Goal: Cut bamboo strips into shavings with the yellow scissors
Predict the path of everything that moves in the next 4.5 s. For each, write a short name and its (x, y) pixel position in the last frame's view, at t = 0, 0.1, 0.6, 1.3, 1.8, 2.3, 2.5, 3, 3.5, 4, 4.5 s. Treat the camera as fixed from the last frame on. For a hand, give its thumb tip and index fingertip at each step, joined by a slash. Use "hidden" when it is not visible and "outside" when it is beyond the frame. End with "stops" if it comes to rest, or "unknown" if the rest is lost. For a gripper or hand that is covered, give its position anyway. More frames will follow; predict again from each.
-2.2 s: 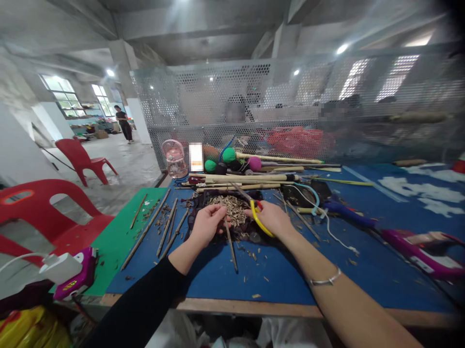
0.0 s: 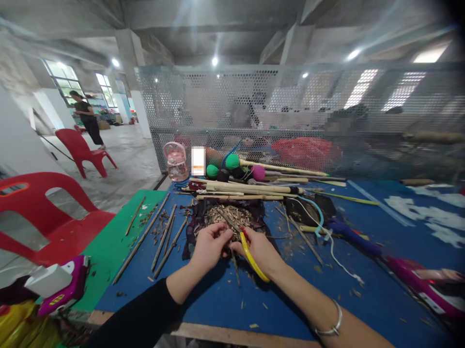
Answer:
thin brown bamboo stick: (234, 259) (234, 263) (232, 257) (229, 264) (230, 256) (231, 255) (230, 255) (229, 251) (230, 250) (233, 255) (232, 256)
left hand: (235, 230)/(233, 233) (235, 230)/(233, 235) (231, 227)/(231, 230) (234, 232)/(235, 234) (232, 229)/(227, 229) (233, 228)/(229, 232) (233, 228)/(230, 229) (233, 229)/(232, 233) (234, 229)/(236, 241) (234, 231)/(239, 242) (233, 230)/(234, 241)

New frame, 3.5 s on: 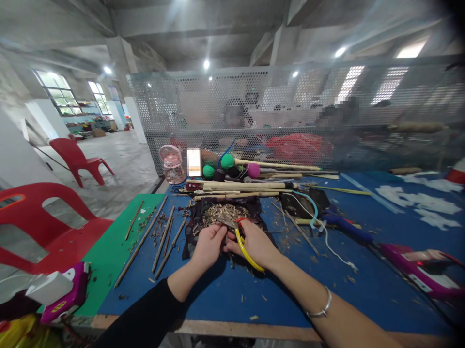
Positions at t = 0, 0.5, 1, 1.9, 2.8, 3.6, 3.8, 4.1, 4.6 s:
thin brown bamboo stick: (228, 246) (231, 251) (230, 252) (227, 250) (224, 247) (227, 246) (226, 246) (222, 237) (220, 238)
left hand: (231, 226)/(234, 238) (231, 227)/(236, 239) (230, 227)/(232, 238) (230, 228)/(226, 231) (227, 223)/(228, 232) (230, 227)/(231, 234) (229, 226)/(231, 231) (226, 223)/(227, 222) (227, 222)/(223, 224)
right hand: (229, 244)/(236, 229) (229, 247)/(237, 230) (230, 238)/(240, 240) (227, 242)/(236, 236) (229, 241)/(236, 232) (229, 239)/(239, 236) (231, 236)/(239, 238) (232, 234)/(238, 239) (229, 243)/(236, 231)

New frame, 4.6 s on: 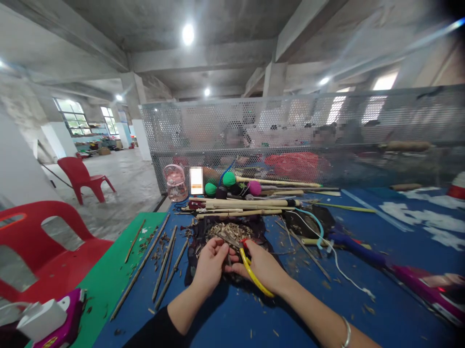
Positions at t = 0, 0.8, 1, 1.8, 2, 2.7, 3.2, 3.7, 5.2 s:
left hand: (231, 242)/(227, 244) (232, 245)/(227, 248) (230, 243)/(228, 245) (231, 244)/(232, 248) (231, 244)/(233, 249) (228, 242)/(230, 251) (231, 244)/(228, 245) (234, 247)/(230, 248) (231, 246)/(235, 257)
right hand: (234, 267)/(240, 253) (233, 261)/(239, 261) (233, 259)/(239, 263) (231, 269)/(238, 252) (231, 269)/(238, 252) (232, 261)/(240, 263) (234, 264)/(242, 253) stops

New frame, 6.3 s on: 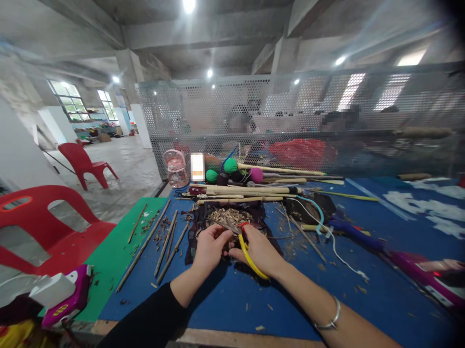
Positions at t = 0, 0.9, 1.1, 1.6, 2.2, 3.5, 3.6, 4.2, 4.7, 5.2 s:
right hand: (231, 251)/(238, 236) (235, 239)/(243, 244) (236, 241)/(244, 239) (233, 247)/(240, 238) (233, 241)/(243, 246) (232, 249)/(238, 233) (230, 249)/(238, 233) (233, 243)/(241, 244) (234, 247)/(240, 234) (232, 245)/(240, 237)

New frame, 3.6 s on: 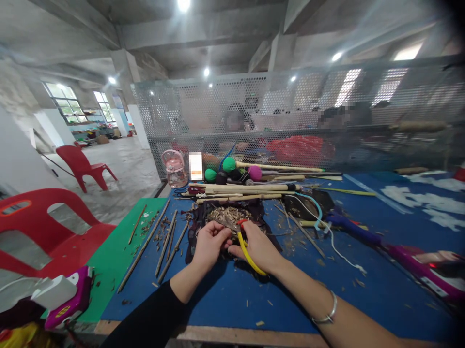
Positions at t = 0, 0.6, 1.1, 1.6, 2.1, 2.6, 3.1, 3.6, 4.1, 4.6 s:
yellow-handled scissors: (242, 242) (245, 240) (244, 239) (243, 242) (245, 239) (250, 233) (243, 241) (242, 242) (245, 239) (241, 243)
left hand: (232, 228)/(224, 231) (231, 227)/(226, 231) (229, 225)/(227, 224) (232, 227)/(233, 229) (227, 223)/(228, 228) (225, 221)/(224, 223) (226, 221)/(226, 228) (229, 224)/(230, 232) (225, 221)/(226, 231) (224, 221)/(224, 231)
right hand: (230, 247)/(237, 231) (233, 241)/(241, 241) (234, 244)/(240, 232) (232, 243)/(239, 235) (235, 238)/(244, 239) (239, 231)/(248, 235) (232, 248)/(239, 230) (231, 244)/(239, 236) (234, 238)/(244, 241) (230, 249)/(237, 235)

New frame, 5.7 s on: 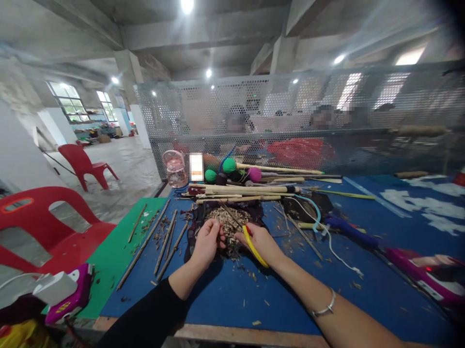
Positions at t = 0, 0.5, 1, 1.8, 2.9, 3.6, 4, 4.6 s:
yellow-handled scissors: (247, 236) (242, 241) (240, 246) (253, 231) (283, 290) (245, 252) (247, 240) (244, 225)
thin brown bamboo stick: (173, 250) (173, 250) (173, 250) (173, 250) (169, 234) (214, 233) (222, 224) (217, 217)
left hand: (222, 220)/(220, 227) (224, 222)/(222, 226) (221, 227)/(225, 231) (221, 223)/(219, 232) (174, 239)/(174, 242) (224, 246)/(219, 237) (224, 224)/(224, 234) (202, 199)/(209, 201)
right hand: (235, 234)/(244, 238) (233, 246)/(238, 234) (230, 248)/(238, 243) (239, 230)/(248, 237) (264, 291)/(269, 284) (232, 262)/(238, 261) (233, 249)/(236, 244) (231, 238)/(235, 233)

